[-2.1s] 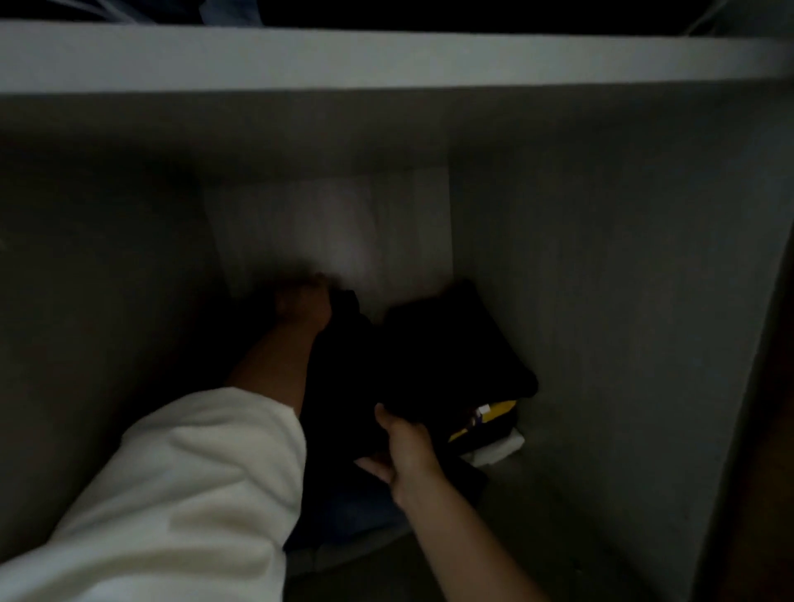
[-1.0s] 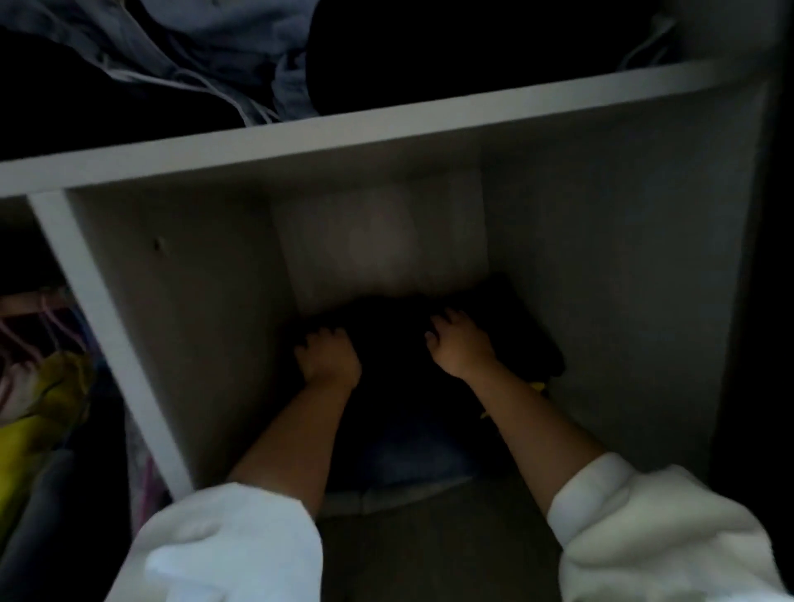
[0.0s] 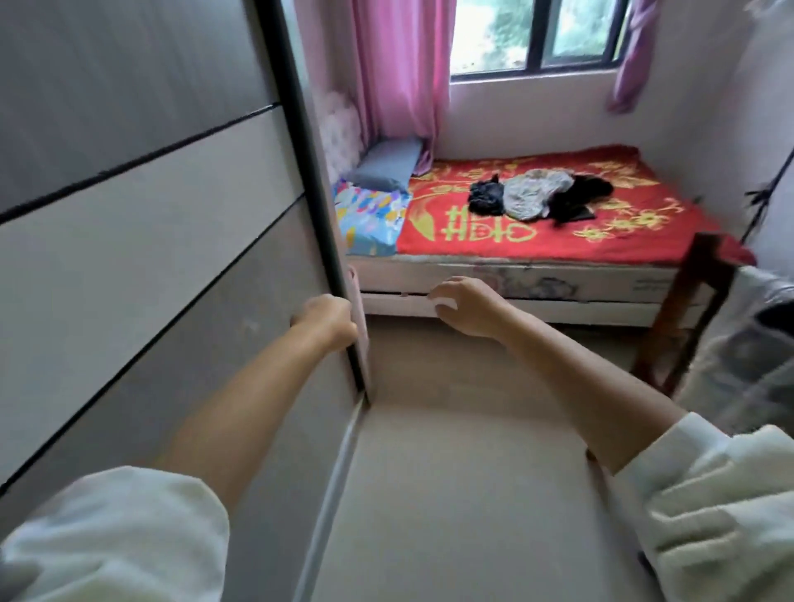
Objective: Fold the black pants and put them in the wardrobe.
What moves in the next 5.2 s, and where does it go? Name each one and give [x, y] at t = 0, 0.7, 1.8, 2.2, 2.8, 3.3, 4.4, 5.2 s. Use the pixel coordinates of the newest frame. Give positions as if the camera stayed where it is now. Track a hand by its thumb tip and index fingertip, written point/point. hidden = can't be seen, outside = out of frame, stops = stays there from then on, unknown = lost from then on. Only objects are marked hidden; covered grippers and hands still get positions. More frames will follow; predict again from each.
black pants: [579, 195] [579, 195] [579, 195] [567, 226] [583, 226] [572, 261] [568, 139] [476, 125]
left hand: [343, 321]/[338, 315] [511, 155]/[507, 157] [527, 206]/[525, 207] [542, 217]/[534, 218] [570, 224]/[575, 221] [553, 221]/[545, 226] [570, 89]/[571, 83] [460, 56]/[464, 54]
right hand: [440, 305]/[427, 298] [596, 156]/[591, 158] [545, 202]/[560, 200] [574, 221]/[567, 227] [607, 253]/[601, 253] [606, 210]/[614, 225] [597, 82]/[589, 93] [504, 56]/[501, 59]

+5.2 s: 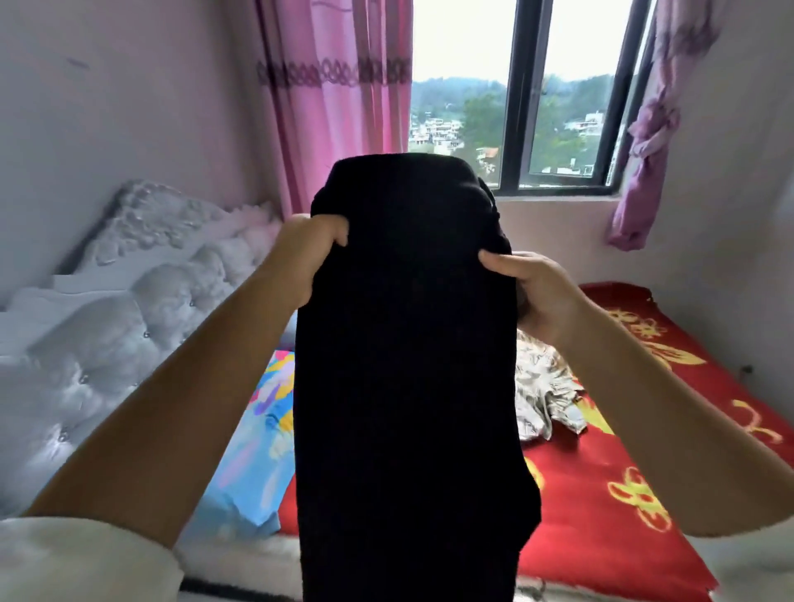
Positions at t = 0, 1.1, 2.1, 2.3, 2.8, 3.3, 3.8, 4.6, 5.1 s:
black pants: [409, 372] [375, 405] [382, 493] [387, 484] [394, 405] [380, 424] [376, 427] [381, 452] [294, 441]
left hand: [341, 243]/[351, 238] [338, 409]/[353, 397] [363, 489]/[339, 486] [379, 483]/[369, 477] [388, 404]/[384, 400] [341, 445]/[350, 442] [349, 450]/[347, 450] [367, 472]/[358, 475] [282, 493]/[271, 501]
right hand: [472, 258]/[462, 269] [406, 405]/[396, 395] [418, 468]/[442, 464] [411, 462]/[415, 461] [417, 380]/[413, 375] [418, 465]/[394, 456] [407, 460]/[411, 457] [394, 476]/[398, 482] [326, 438]/[318, 456]

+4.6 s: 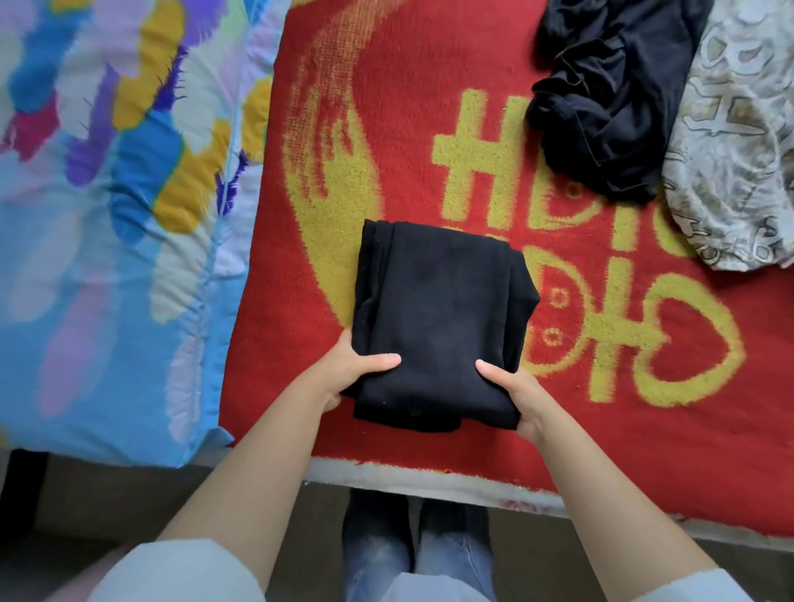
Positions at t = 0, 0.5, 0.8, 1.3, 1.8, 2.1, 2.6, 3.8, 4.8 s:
black pants: [440, 323] outside hidden hidden hidden hidden hidden hidden hidden
left hand: [407, 363]/[379, 326] outside unknown
right hand: [466, 365]/[466, 356] outside unknown

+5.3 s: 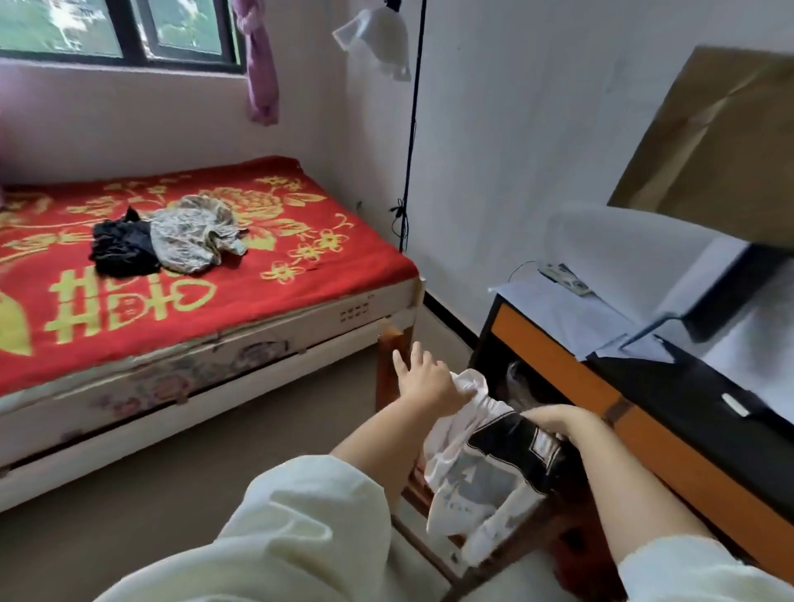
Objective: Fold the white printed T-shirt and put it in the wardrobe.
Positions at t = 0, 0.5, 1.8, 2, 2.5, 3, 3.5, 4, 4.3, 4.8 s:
white printed T-shirt: [490, 465] [398, 292] [60, 230] [108, 306] [127, 331] [132, 313] [146, 316] [164, 323] [163, 314] [75, 247]
left hand: [473, 383]/[437, 372] [349, 190]/[349, 194] outside [18, 319]/[13, 332] [74, 338]/[44, 341] [101, 299]/[105, 297] [146, 299]/[150, 301] [173, 299]/[175, 303] [155, 296]/[153, 306] [27, 235]/[20, 243]
right hand: [513, 411]/[509, 426] [444, 195]/[441, 183] [129, 228]/[128, 224] [170, 294]/[173, 302] [147, 304]/[150, 292] [171, 257]/[176, 261] [197, 269]/[198, 272] [215, 279]/[212, 272] [219, 259]/[218, 268] [158, 236]/[149, 238]

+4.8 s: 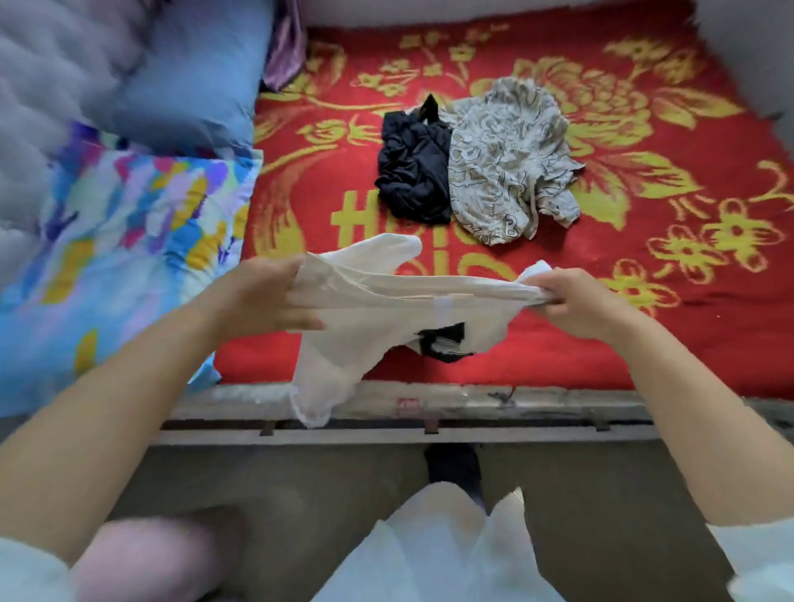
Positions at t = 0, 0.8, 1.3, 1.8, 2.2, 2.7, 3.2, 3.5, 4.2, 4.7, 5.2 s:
white printed T-shirt: [397, 317] [305, 394] [326, 259] [346, 266] [343, 292] [315, 275] [323, 277] [330, 280] [313, 279] [313, 281] [330, 279]
left hand: [331, 288]/[318, 290] [102, 264]/[99, 275] [232, 202]/[236, 188] [301, 209]/[269, 204] [287, 285]/[271, 278] [274, 272]/[281, 259] [274, 276]/[274, 270] [255, 279]/[259, 275] [263, 281]/[267, 286] [259, 284]/[264, 283] [295, 280]/[280, 255]
right hand: [536, 305]/[523, 316] [501, 208]/[506, 216] [420, 174]/[408, 165] [393, 204]/[405, 194] [326, 229]/[329, 233] [302, 211]/[293, 209] [315, 257]/[315, 251] [347, 251]/[350, 251] [296, 201]/[286, 203] [288, 201]/[284, 206] [370, 243]/[389, 239]

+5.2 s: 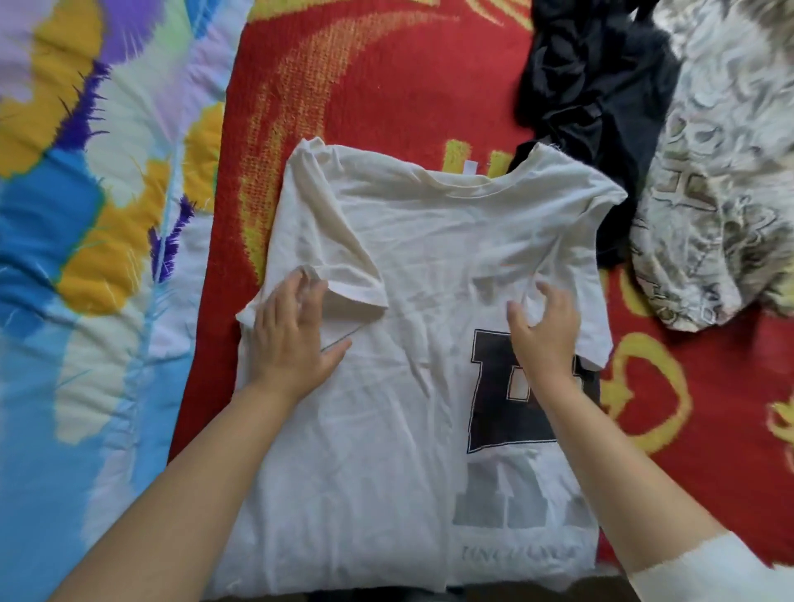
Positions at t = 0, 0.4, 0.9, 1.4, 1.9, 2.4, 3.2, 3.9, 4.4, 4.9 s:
white printed T-shirt: [422, 366] [438, 366] [437, 368] [435, 356] [433, 448] [423, 556] [418, 363] [424, 369] [297, 377] [307, 361]
left hand: [338, 338]/[315, 285] [369, 260]/[356, 265] [385, 294]/[377, 268] [280, 505]/[204, 506] outside outside [344, 389]/[321, 339] [385, 412]/[373, 352] [89, 399]/[87, 370] [254, 442]/[192, 422]
right hand: [506, 301]/[534, 290] [527, 346]/[549, 309] [497, 296]/[498, 270] [549, 519]/[589, 505] outside outside [564, 431]/[600, 428] [560, 417]/[557, 400] [169, 469]/[239, 387] [372, 469]/[396, 453]

